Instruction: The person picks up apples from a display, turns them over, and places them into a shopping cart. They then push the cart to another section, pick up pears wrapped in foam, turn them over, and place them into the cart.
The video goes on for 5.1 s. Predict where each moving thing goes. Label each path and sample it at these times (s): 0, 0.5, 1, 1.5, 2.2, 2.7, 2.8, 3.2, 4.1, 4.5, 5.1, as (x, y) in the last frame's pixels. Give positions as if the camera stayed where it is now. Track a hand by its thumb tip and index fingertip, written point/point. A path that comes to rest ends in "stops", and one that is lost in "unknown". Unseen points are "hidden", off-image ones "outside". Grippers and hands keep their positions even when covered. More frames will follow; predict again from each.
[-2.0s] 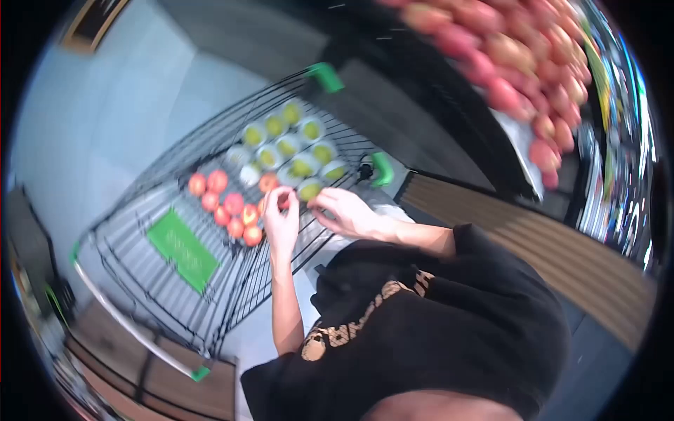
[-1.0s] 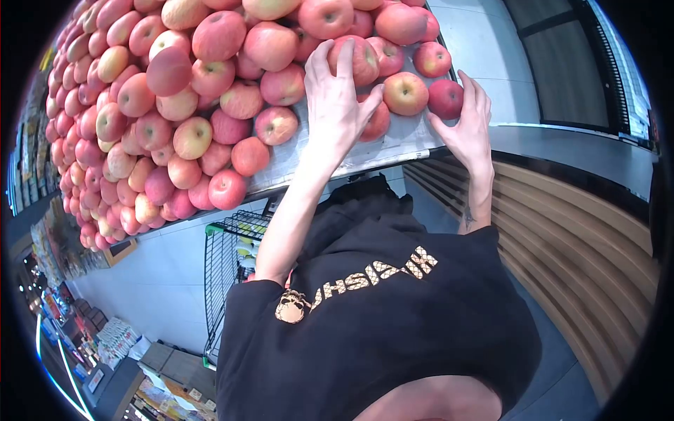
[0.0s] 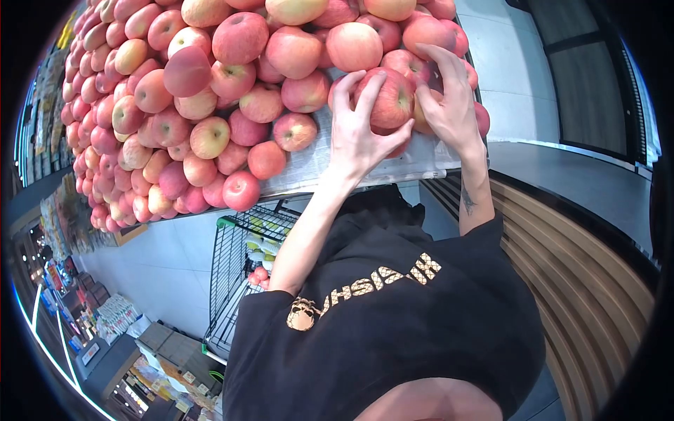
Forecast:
red striped apple: (384, 100) (378, 108) (325, 113) (213, 231) (233, 335) (238, 329) (237, 330) (239, 332) (243, 326) (252, 325) (271, 310)
yellow-pink apple: (297, 6) (297, 6) (289, 3) (274, 134) (244, 288) (245, 296) (246, 294) (251, 296) (259, 290) (269, 273) (266, 271)
left hand: (406, 125)/(382, 73) (404, 135)/(369, 83) (361, 133)/(293, 94) (205, 259)/(221, 190) (270, 322)/(225, 322) (269, 319)/(228, 317) (268, 320)/(226, 317) (266, 326)/(228, 313) (261, 331)/(233, 306) (241, 340)/(245, 297) (291, 295)/(263, 297)
right hand: (425, 83)/(421, 47) (336, 27)/outside (300, 15)/outside (278, 183)/(278, 63) (270, 308)/(222, 267) (266, 308)/(219, 278) (267, 306)/(220, 278) (269, 312)/(230, 277) (278, 304)/(237, 274) (266, 252)/(254, 269) (277, 284)/(252, 253)

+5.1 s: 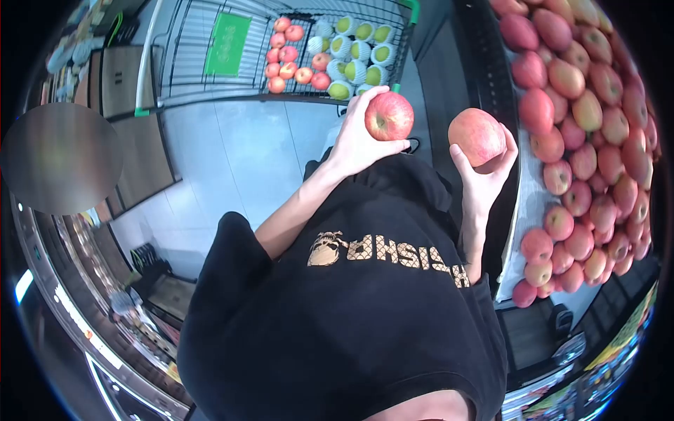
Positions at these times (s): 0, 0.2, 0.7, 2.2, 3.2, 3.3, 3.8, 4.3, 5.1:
red striped apple: (389, 117) (330, 82) (297, 54) (304, 54) hidden hidden hidden hidden hidden
yellow-pink apple: (476, 137) (412, 87) (302, 23) (305, 20) hidden hidden hidden hidden hidden
red apple: (536, 111) (536, 111) (536, 111) (536, 111) (536, 111) (536, 111) (539, 118) (535, 110) (539, 140)
left hand: (406, 145)/(385, 90) (345, 95)/(315, 63) (303, 56)/(288, 42) (308, 58)/(303, 42) (503, 88)/(513, 77) (534, 116)/(554, 99) (533, 134)/(568, 116) (532, 134)/(564, 104) (536, 169)/(566, 131)
right hand: (451, 145)/(501, 124) (397, 88)/(421, 71) (299, 28)/(298, 12) (306, 25)/(301, 15) (517, 143)/(534, 138) (545, 150)/(564, 149) (571, 187)/(593, 193) (533, 207)/(566, 210) (527, 251)/(558, 255)

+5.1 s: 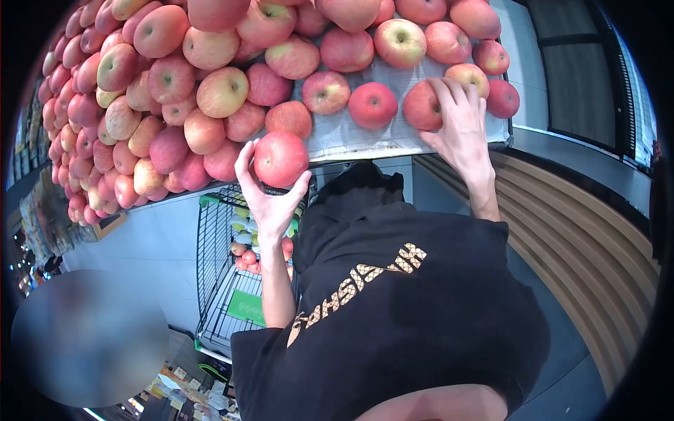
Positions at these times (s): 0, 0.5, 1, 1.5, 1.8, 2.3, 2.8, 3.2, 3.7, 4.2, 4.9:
red apple: (280, 159) (279, 181) (276, 194) (270, 210) (277, 217) (270, 275) (290, 272) (294, 263) stops
pink-red apple: (427, 106) (379, 164) (363, 172) (347, 172) (330, 188) (257, 250) (242, 260) (263, 255) (248, 254) stops
left hand: (309, 173)/(250, 144) (238, 203)/(276, 147) (221, 212)/(278, 165) (304, 216)/(242, 194) (306, 230)/(247, 208) (274, 284)/(254, 278) (290, 270)/(281, 275) (295, 263)/(285, 266) (294, 258)/(286, 266) (294, 259)/(284, 264) (269, 293)/(265, 293)
right hand: (428, 131)/(432, 79) (382, 212)/(382, 123) (385, 215)/(346, 143) (343, 195)/(335, 151) (329, 226)/(317, 158) (248, 268)/(248, 241) (250, 265)/(232, 260) (270, 258)/(254, 255) (253, 257)/(238, 251) (257, 253)/(243, 248) (299, 292)/(289, 286)

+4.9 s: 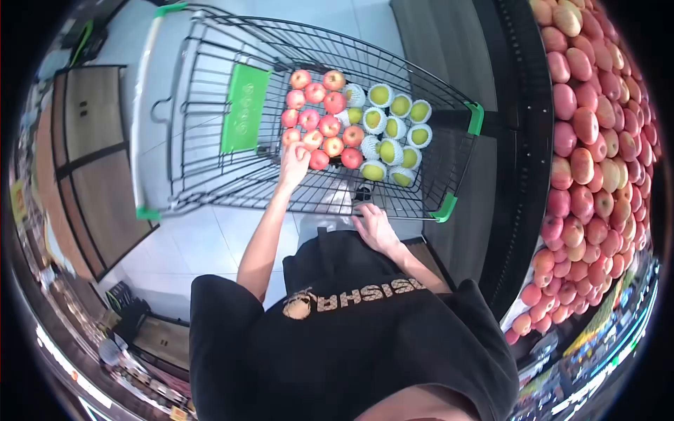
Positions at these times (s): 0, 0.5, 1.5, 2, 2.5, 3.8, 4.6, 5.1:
shopping cart with green trim: (311, 121) (296, 143) (221, 121) (200, 100) (160, 38) outside hidden hidden
left hand: (309, 155)/(303, 146) (195, 231)/(170, 235) (146, 207)/(149, 190) (132, 147)/(135, 145) (129, 57)/(134, 55) outside outside outside
right hand: (354, 224)/(357, 206) (359, 234)/(358, 214) (133, 138)/(145, 125) (131, 120)/(142, 114) (167, 34)/(179, 42) outside unknown

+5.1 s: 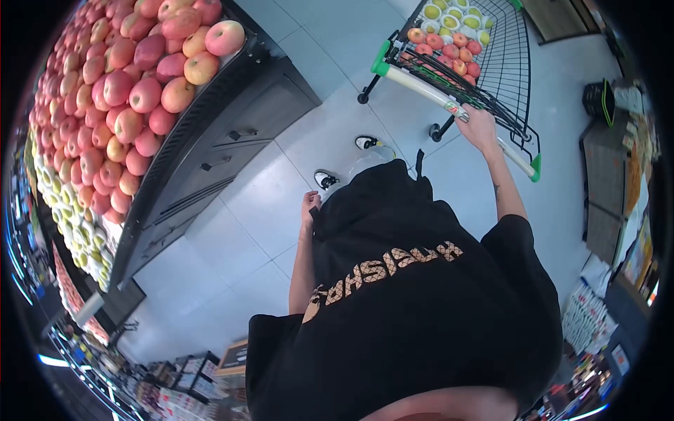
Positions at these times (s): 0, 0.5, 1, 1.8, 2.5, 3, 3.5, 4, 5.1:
shopping cart with green trim: (463, 63) (463, 149) (458, 231) (404, 264) (338, 312) (278, 333) (247, 347) (241, 370) (217, 375)
left hand: (319, 193)/(316, 191) (350, 146)/(357, 146) (359, 191)/(365, 181) (302, 245)/(307, 242) (226, 288)/(233, 277) (196, 332)/(194, 311) (179, 345)/(180, 331) (175, 363)/(178, 352) (165, 380)/(175, 380)
right hand: (457, 117)/(462, 113) (429, 203)/(437, 199) (398, 267)/(406, 264) (347, 311)/(353, 311) (277, 344)/(285, 346) (246, 364)/(250, 365) (224, 378)/(227, 379) (218, 391)/(219, 391) (190, 389)/(197, 389)

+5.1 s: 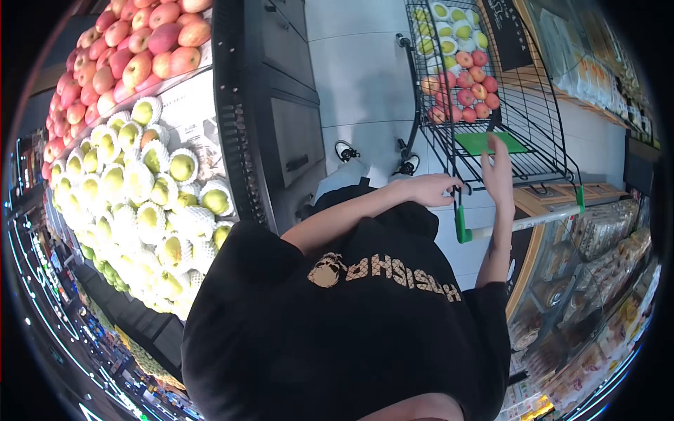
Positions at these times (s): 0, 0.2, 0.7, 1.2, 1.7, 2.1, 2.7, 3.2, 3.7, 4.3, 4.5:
shopping cart with green trim: (479, 111) (478, 112) (486, 128) (468, 108) stops
green pear in white foam net: (448, 46) (448, 46) (448, 46) (448, 46) (460, 58) (459, 56) (495, 5) outside (163, 149) (144, 171) (144, 166)
left hand: (450, 200)/(459, 185) (428, 173)/(433, 160) (430, 110)/(435, 105) (458, 64)/(455, 61) (457, 64)/(449, 58) (458, 61)/(451, 58) (493, 19)/(476, 11) outside (197, 161)/(149, 156) (161, 175)/(124, 187) (158, 176)/(120, 181)
right hand: (485, 155)/(489, 136) (440, 118)/(453, 107) (455, 132)/(459, 127) (452, 71)/(456, 74) (450, 67)/(463, 57) (449, 69)/(462, 59) (479, 15)/(504, 18) (317, 4)/outside (177, 162)/(176, 117) (136, 134)/(150, 166) (142, 108)/(136, 162)

